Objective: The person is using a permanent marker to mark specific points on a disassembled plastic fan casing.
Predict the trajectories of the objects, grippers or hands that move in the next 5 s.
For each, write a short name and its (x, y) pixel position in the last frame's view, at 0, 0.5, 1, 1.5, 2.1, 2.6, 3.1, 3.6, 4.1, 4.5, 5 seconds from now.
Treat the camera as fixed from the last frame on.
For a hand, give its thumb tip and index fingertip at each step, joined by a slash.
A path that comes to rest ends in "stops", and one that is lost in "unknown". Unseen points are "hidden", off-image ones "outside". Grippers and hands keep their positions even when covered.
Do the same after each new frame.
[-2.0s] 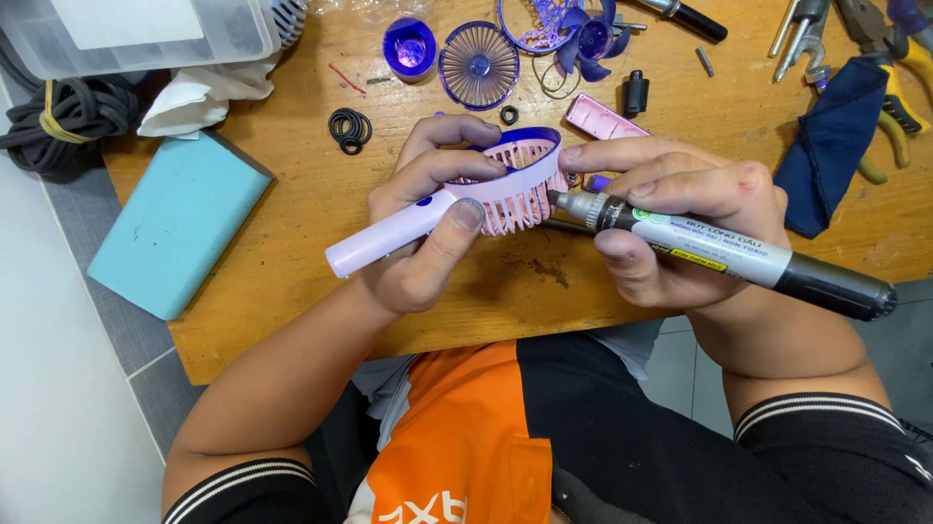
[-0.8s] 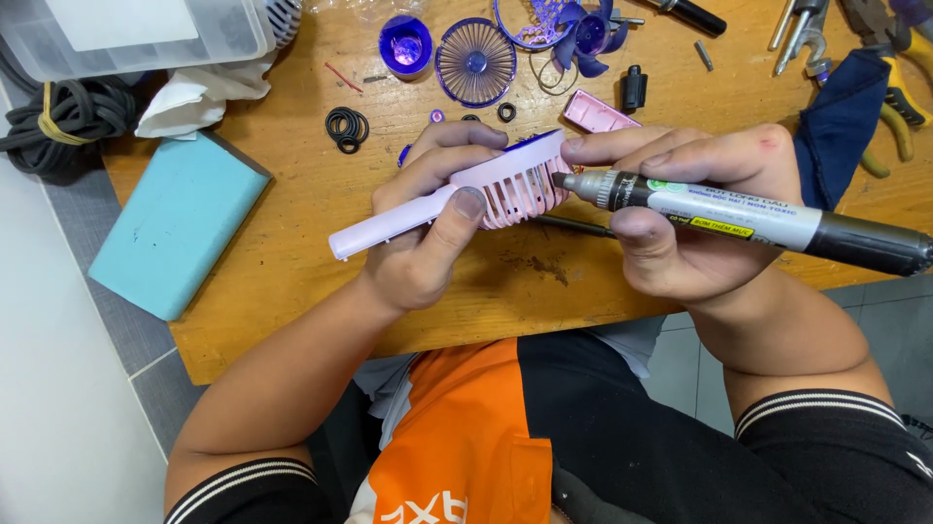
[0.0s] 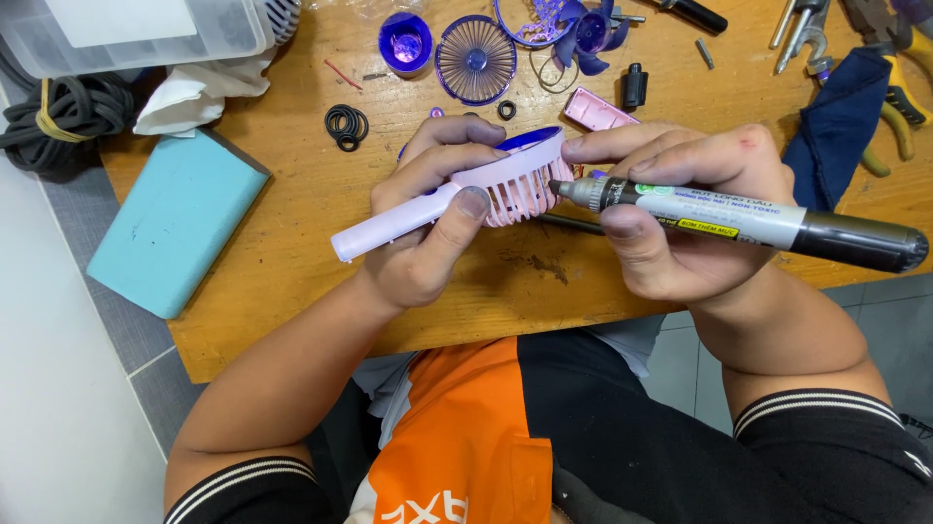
black and silver permanent marker: (736, 220) (744, 230) (742, 227) (734, 235) (726, 223) (726, 226) (715, 241) (699, 246) (708, 243) (696, 246) (721, 238)
left hand: (476, 195)/(499, 159) (475, 195)/(500, 162) (467, 188)/(496, 165) (467, 184)/(496, 164) (458, 174)/(490, 152) (462, 178)/(496, 155) (453, 177)/(490, 153) stops
right hand: (610, 214)/(633, 173) (617, 221)/(633, 186) (633, 228)/(658, 179) (624, 236)/(643, 179) (624, 232)/(650, 163) (622, 233)/(647, 165) (610, 247)/(632, 179) (593, 249)/(618, 187) (606, 245)/(629, 177) (588, 248)/(614, 187) (607, 242)/(634, 183)

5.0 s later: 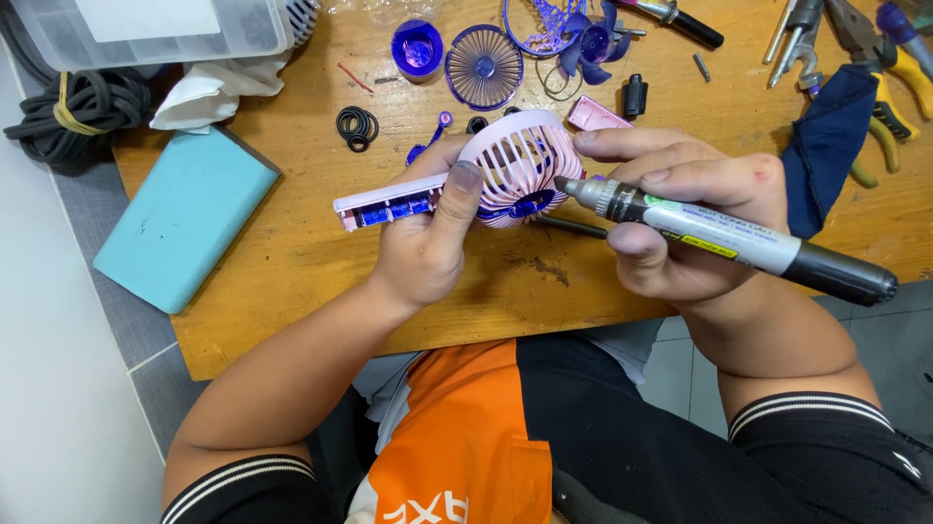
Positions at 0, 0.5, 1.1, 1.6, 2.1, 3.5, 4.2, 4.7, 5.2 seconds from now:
pink plastic fan casing: (478, 176) (480, 181) (482, 192) (479, 191) (479, 193) (483, 194) (484, 196) (481, 192) (479, 190)
black and silver permanent marker: (722, 236) (701, 242) (742, 224) (713, 238) (700, 248) (711, 253) (725, 244) stops
left hand: (469, 171)/(503, 155) (475, 174)/(506, 154) (485, 194)/(497, 145) (486, 202)/(490, 144) (486, 203)/(491, 145) (487, 204)/(494, 147) (488, 203)/(501, 161) (487, 198)/(501, 172) (485, 192)/(502, 172)
right hand: (613, 240)/(639, 183) (605, 246)/(624, 183) (649, 231)/(669, 173) (615, 238)/(639, 180) (593, 248)/(615, 195) (601, 242)/(626, 197) (616, 241)/(634, 197) (616, 239)/(627, 192) (612, 241)/(621, 191)

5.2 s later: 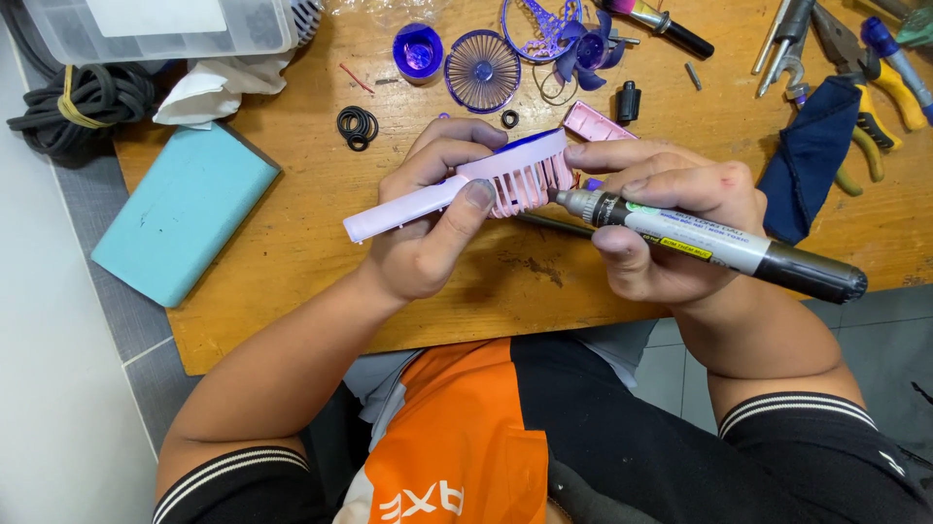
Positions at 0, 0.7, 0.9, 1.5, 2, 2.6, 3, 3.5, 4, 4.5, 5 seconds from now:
black and silver permanent marker: (706, 240) (703, 229) (707, 231) (708, 223) (724, 218) (693, 244) (688, 240) (676, 250) (674, 252) (695, 246) (657, 260)
left hand: (483, 188)/(499, 169) (480, 175)/(495, 165) (483, 181)/(498, 168) (487, 184)/(501, 171) (488, 183)/(501, 170) (475, 179)/(499, 154) (476, 174)/(506, 145) (472, 173)/(503, 158) (470, 172)/(502, 155) (468, 168)/(500, 152) (467, 162)/(498, 136)
right hand: (604, 237)/(614, 190) (610, 232)/(637, 173) (601, 227)/(622, 174) (611, 219)/(636, 170) (614, 210)/(630, 179) (602, 241)/(632, 178) (589, 236)/(615, 180) (577, 249)/(617, 191) (574, 250)/(616, 201) (605, 247)/(632, 187) (559, 256)/(620, 205)

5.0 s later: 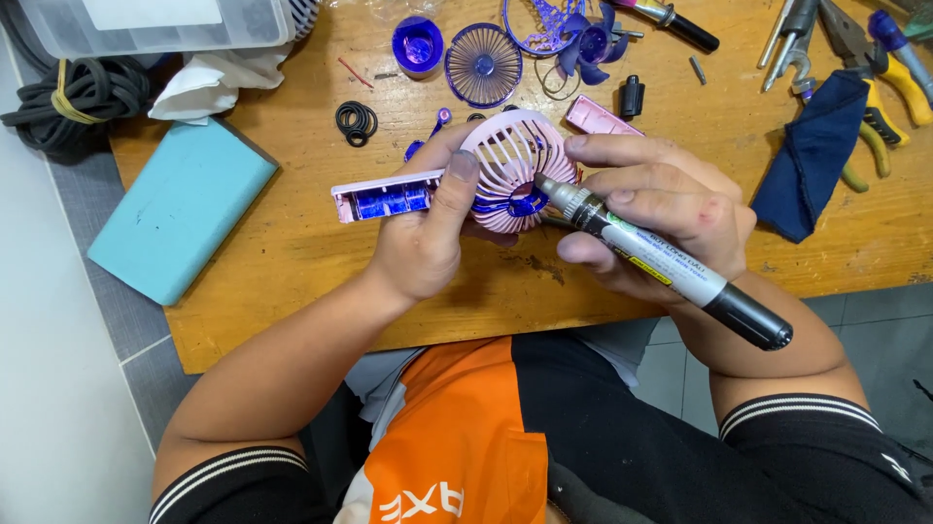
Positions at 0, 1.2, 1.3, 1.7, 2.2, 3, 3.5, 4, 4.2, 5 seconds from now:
black and silver permanent marker: (660, 259) (687, 249) (680, 252) (647, 254) (631, 269) (628, 265) (631, 268) (636, 271) stops
left hand: (466, 159)/(498, 132) (462, 155)/(507, 116) (465, 157)/(509, 114) (458, 155)/(497, 104) (462, 156)/(497, 105) (464, 155)/(502, 108) (466, 157)/(502, 108) (469, 160)/(505, 112) stops
right hand: (560, 255)/(623, 203) (585, 245)/(615, 182) (584, 240)/(625, 194) (566, 245)/(607, 200) (543, 253)/(583, 208) (541, 247)/(583, 209) (544, 246)/(583, 211) (545, 243)/(584, 212) (549, 241)/(586, 208) (553, 247)/(588, 209)

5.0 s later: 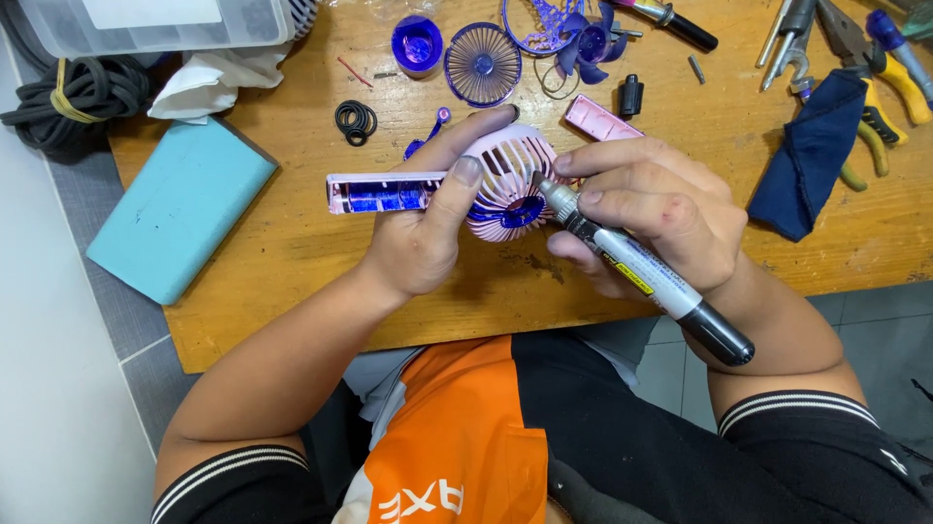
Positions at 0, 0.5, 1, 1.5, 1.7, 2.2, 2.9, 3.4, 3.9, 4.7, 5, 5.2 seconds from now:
black and silver permanent marker: (641, 268) (655, 270) (676, 261) (681, 264) (680, 259) (654, 269) (671, 262) (670, 262) (658, 267) (659, 271) (655, 279) (654, 271)
left hand: (474, 162)/(508, 115) (477, 169)/(508, 124) (476, 174)/(509, 126) (477, 178)/(509, 128) (478, 176)/(504, 123) (473, 172)/(501, 120) (469, 185)/(494, 111) (469, 195)/(482, 100) (462, 193)/(468, 91) stops
right hand: (552, 245)/(587, 207) (558, 247)/(591, 213) (571, 250)/(600, 200) (572, 252)/(596, 210) (578, 250)/(604, 199) (557, 258)/(584, 215) (574, 259)/(595, 206) (572, 262)/(592, 207) (558, 265)/(580, 213) (558, 266)/(577, 215) stops

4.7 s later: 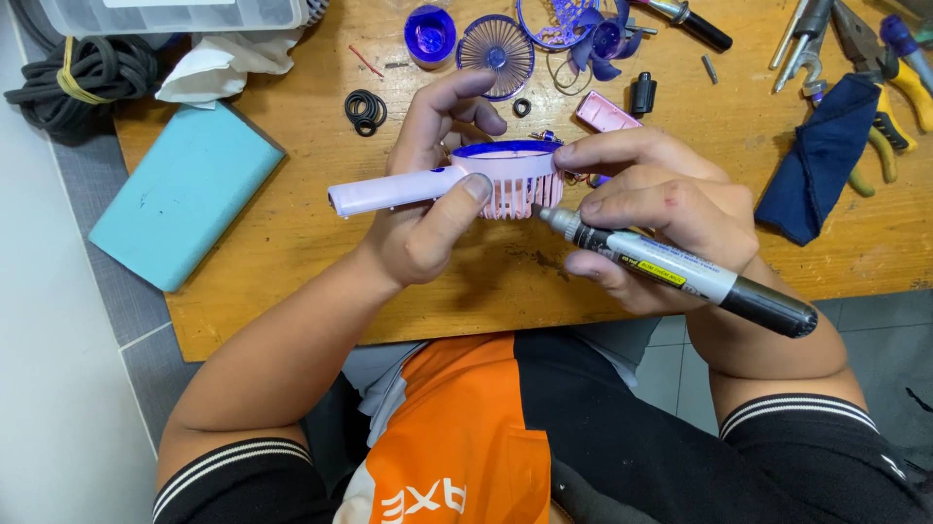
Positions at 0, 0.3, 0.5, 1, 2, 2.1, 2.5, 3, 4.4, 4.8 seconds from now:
pink plastic fan casing: (471, 182) (469, 182) (472, 184) (471, 185) (473, 186) (473, 185) (471, 186) (471, 180) (478, 140) (479, 133)
black and silver permanent marker: (675, 268) (671, 275) (670, 267) (663, 270) (671, 262) (667, 259) (668, 261) (711, 242) (709, 198) (699, 231)
left hand: (478, 184)/(489, 82) (477, 185)/(487, 82) (480, 185)/(487, 82) (481, 187)/(488, 85) (483, 192)/(490, 87) (484, 192)/(490, 87) (483, 191)/(489, 86) (476, 180)/(494, 87) (487, 169)/(483, 57) (490, 156)/(476, 54)
right hand: (571, 261)/(593, 209) (570, 264)/(590, 221) (571, 257)/(595, 216) (563, 255)/(590, 214) (569, 245)/(598, 201) (568, 244)/(598, 201) (567, 245)/(598, 200) (611, 235)/(630, 181) (626, 197)/(658, 104) (613, 222)/(651, 175)

